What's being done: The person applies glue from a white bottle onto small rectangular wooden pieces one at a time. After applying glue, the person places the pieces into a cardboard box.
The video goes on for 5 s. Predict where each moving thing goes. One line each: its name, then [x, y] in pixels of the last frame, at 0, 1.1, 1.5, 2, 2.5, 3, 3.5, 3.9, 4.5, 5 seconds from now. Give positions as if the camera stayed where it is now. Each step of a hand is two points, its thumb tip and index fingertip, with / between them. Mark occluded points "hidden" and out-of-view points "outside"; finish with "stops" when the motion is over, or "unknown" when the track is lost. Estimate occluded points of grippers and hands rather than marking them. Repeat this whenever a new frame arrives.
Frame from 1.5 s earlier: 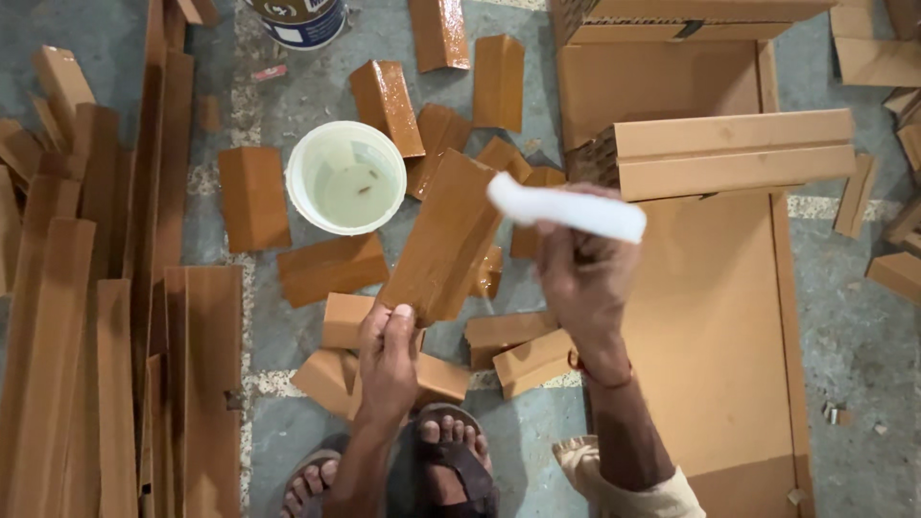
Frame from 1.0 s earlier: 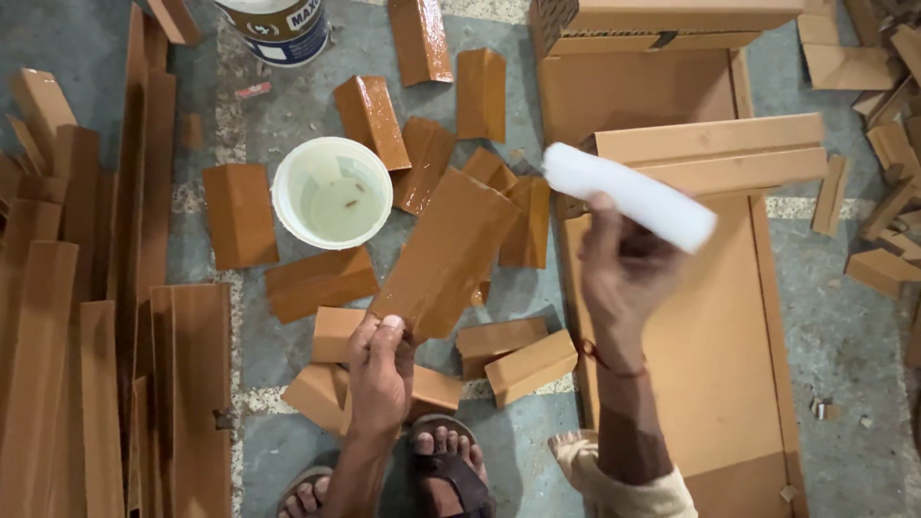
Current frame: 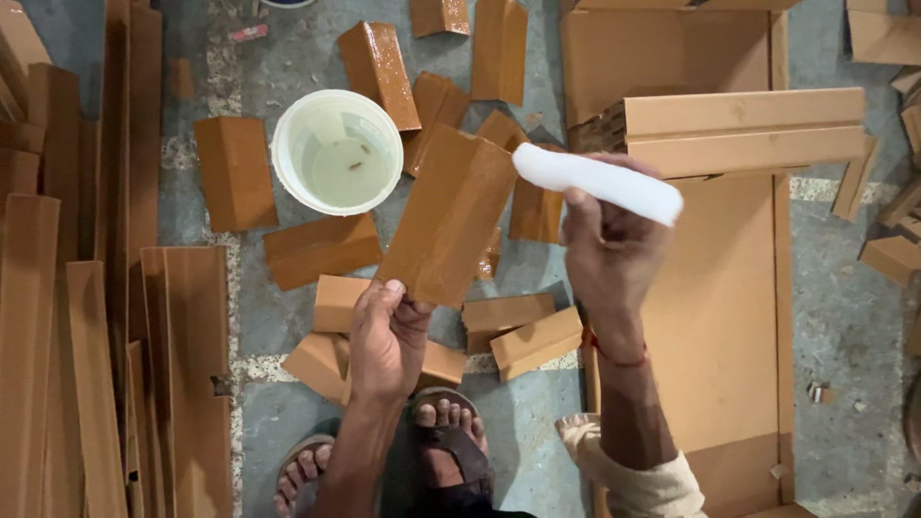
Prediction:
white foam glue applicator: [597, 181] [608, 285] [595, 287] [593, 283] [578, 283] [478, 252] [329, 210] [289, 284] [279, 221] [283, 213]
brown angled cardboard piece: [448, 214] [394, 179] [238, 43] [250, 56] [270, 69] stops
left hand: [393, 287]/[407, 281] [343, 264]/[358, 269] [183, 52]/[188, 63] [178, 36]/[201, 35] [150, 51]/[156, 44] [292, 476]/[305, 357] outside/[368, 442] outside/[290, 465] [271, 499]/[281, 447] [265, 516]/[272, 445]
right hand: [573, 195]/[592, 171] [588, 296]/[594, 274] [576, 295]/[577, 278] [572, 291]/[575, 270] [563, 293]/[560, 286] [469, 263]/[471, 236] [329, 248]/[322, 215] [291, 310]/[288, 286] [270, 273]/[262, 237] [266, 270]/[268, 232]

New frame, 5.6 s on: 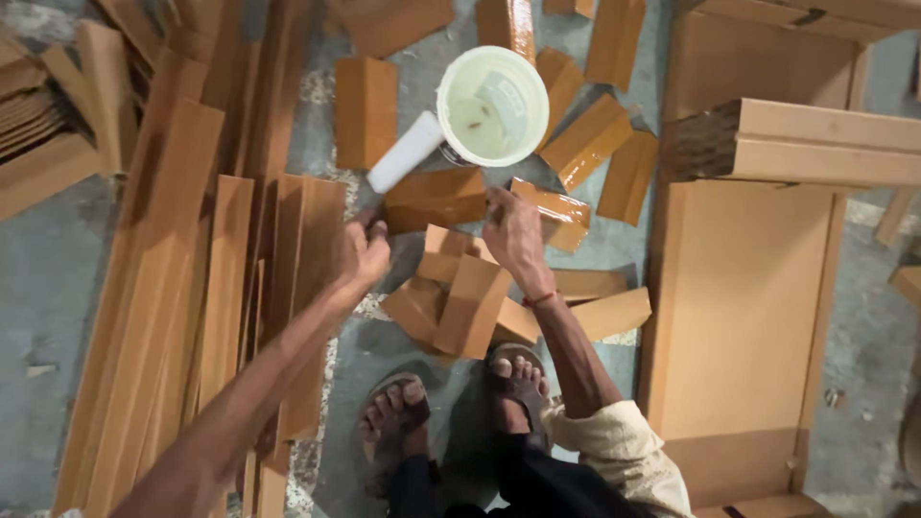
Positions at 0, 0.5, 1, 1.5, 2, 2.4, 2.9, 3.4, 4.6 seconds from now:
brown angled cardboard piece: [435, 200] [447, 198] [635, 204] [849, 264] [838, 263] [815, 204] [804, 197] [773, 188] [707, 193]
left hand: [382, 223]/[381, 210] [396, 228]/[398, 226] [509, 237]/[513, 227] [713, 246]/[714, 253] [675, 263]/[664, 284] [511, 263]/[484, 246] [444, 343]/[439, 310] [395, 348]/[388, 319] [387, 363]/[396, 327]
right hand: [500, 207]/[495, 192] [516, 208]/[506, 195] [644, 244]/[659, 204] [797, 292]/[792, 278] [811, 280]/[795, 279] [797, 207]/[780, 211] [808, 205]/[791, 210] [783, 194]/[773, 188] [696, 237]/[705, 219]

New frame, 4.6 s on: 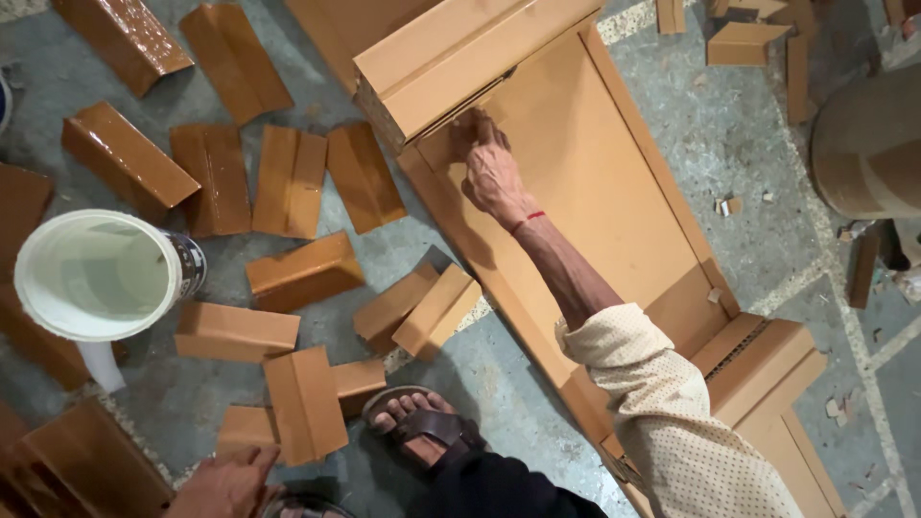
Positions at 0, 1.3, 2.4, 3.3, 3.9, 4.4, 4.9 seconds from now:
brown angled cardboard piece: [453, 132] [471, 122] stops
brown angled cardboard piece: [304, 272] [304, 272] [304, 272] [304, 272] [340, 249] [553, 156] [560, 61]
left hand: [272, 491]/[268, 448] [432, 82]/[440, 32] [416, 112]/[430, 71] [252, 273]/[242, 268] [267, 273]/[275, 272] [441, 224]/[437, 212] [484, 144]/[448, 25]
right hand: [477, 176]/[474, 153] [453, 96]/[435, 32] [481, 75]/[471, 22] [418, 261]/[392, 233] [417, 246]/[397, 214] [620, 136]/[599, 131] [595, 62]/[604, 57]

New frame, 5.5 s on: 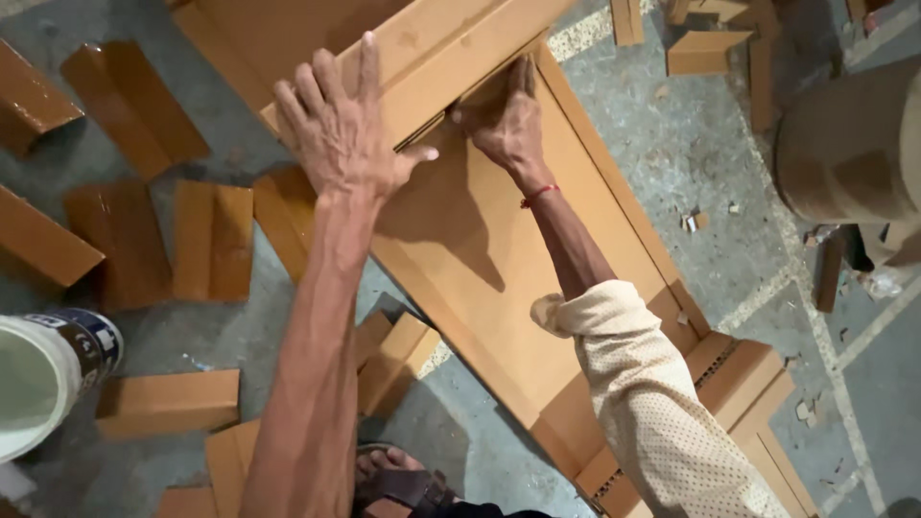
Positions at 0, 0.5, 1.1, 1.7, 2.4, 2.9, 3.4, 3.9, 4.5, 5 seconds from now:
brown angled cardboard piece: [489, 89] [495, 102] [497, 94] [510, 84] [498, 93] [499, 97] [494, 94] [526, 102] [489, 121] [489, 121]
brown angled cardboard piece: [285, 216] [285, 216] [285, 216] [285, 216] [285, 216] [285, 216] [285, 216] [285, 216] [285, 216] [305, 229]
left hand: [437, 160]/[362, 35] [421, 159]/[362, 45] [421, 160]/[368, 55] [404, 165]/[369, 59] [419, 161]/[365, 56] [417, 146]/[366, 56] [412, 148]/[369, 46] [441, 170]/[408, 68] [288, 287]/[282, 275] [256, 298]/[250, 281]
right hand: [458, 115]/[530, 56] [467, 121]/[493, 89] [470, 113]/[470, 100] [490, 89]/[498, 85] [477, 108]/[484, 100] [467, 113]/[495, 75] [470, 118]/[483, 100] [492, 108]/[508, 97] [368, 271]/[359, 263] [360, 255]/[355, 256]

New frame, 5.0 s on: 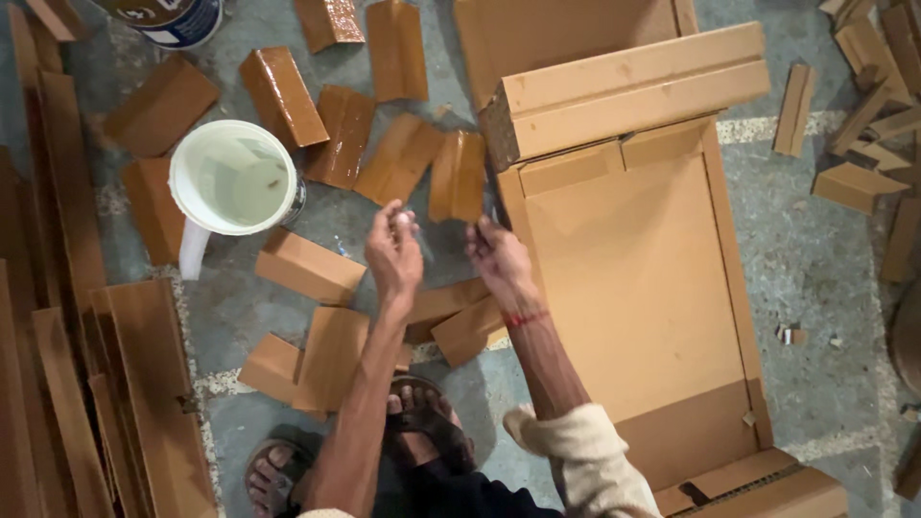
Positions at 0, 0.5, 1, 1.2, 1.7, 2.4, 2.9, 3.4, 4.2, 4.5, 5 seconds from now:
brown angled cardboard piece: [458, 176] [520, 254] outside outside outside outside outside outside outside outside outside
brown angled cardboard piece: [399, 160] [416, 177] [405, 178] stops
left hand: [400, 215]/[399, 202] [405, 121]/[403, 100] [578, 155]/[551, 47] [581, 153]/[553, 44] [583, 146]/[554, 34] [582, 142]/[556, 36] [587, 144]/[559, 38] [583, 148]/[563, 39] [586, 141]/[565, 44] [585, 142]/[567, 39] [590, 142]/[569, 47]
right hand: [485, 218]/[479, 218] [556, 297]/[551, 297] [709, 11]/[701, 12] outside outside outside outside [591, 9]/outside [573, 2]/outside outside outside

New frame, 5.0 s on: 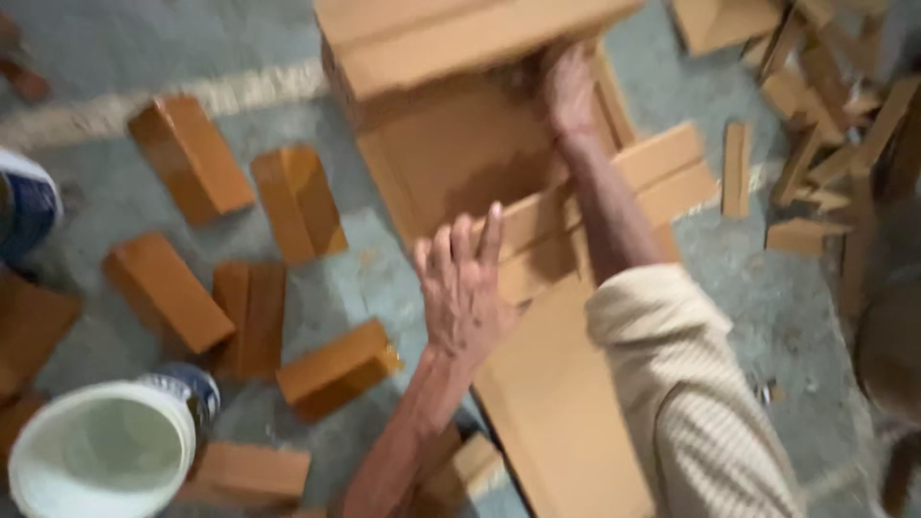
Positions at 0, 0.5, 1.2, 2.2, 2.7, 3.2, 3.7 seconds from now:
brown angled cardboard piece: [547, 69] [531, 74] hidden [556, 62] [497, 90] stops
brown angled cardboard piece: [299, 203] [299, 203] [299, 203] [299, 203] [299, 203] [339, 205] [386, 109]
left hand: [535, 295]/[491, 211] [538, 288]/[489, 205] [539, 286]/[490, 200] [526, 286]/[487, 202] [534, 282]/[495, 199] [533, 268]/[495, 192] [521, 279]/[490, 193]
right hand: [517, 85]/[532, 80] [528, 86]/[558, 46] [531, 67]/outside [533, 85]/[556, 52] [400, 134]/[392, 128] [327, 138]/[340, 136] [495, 109]/[485, 118]

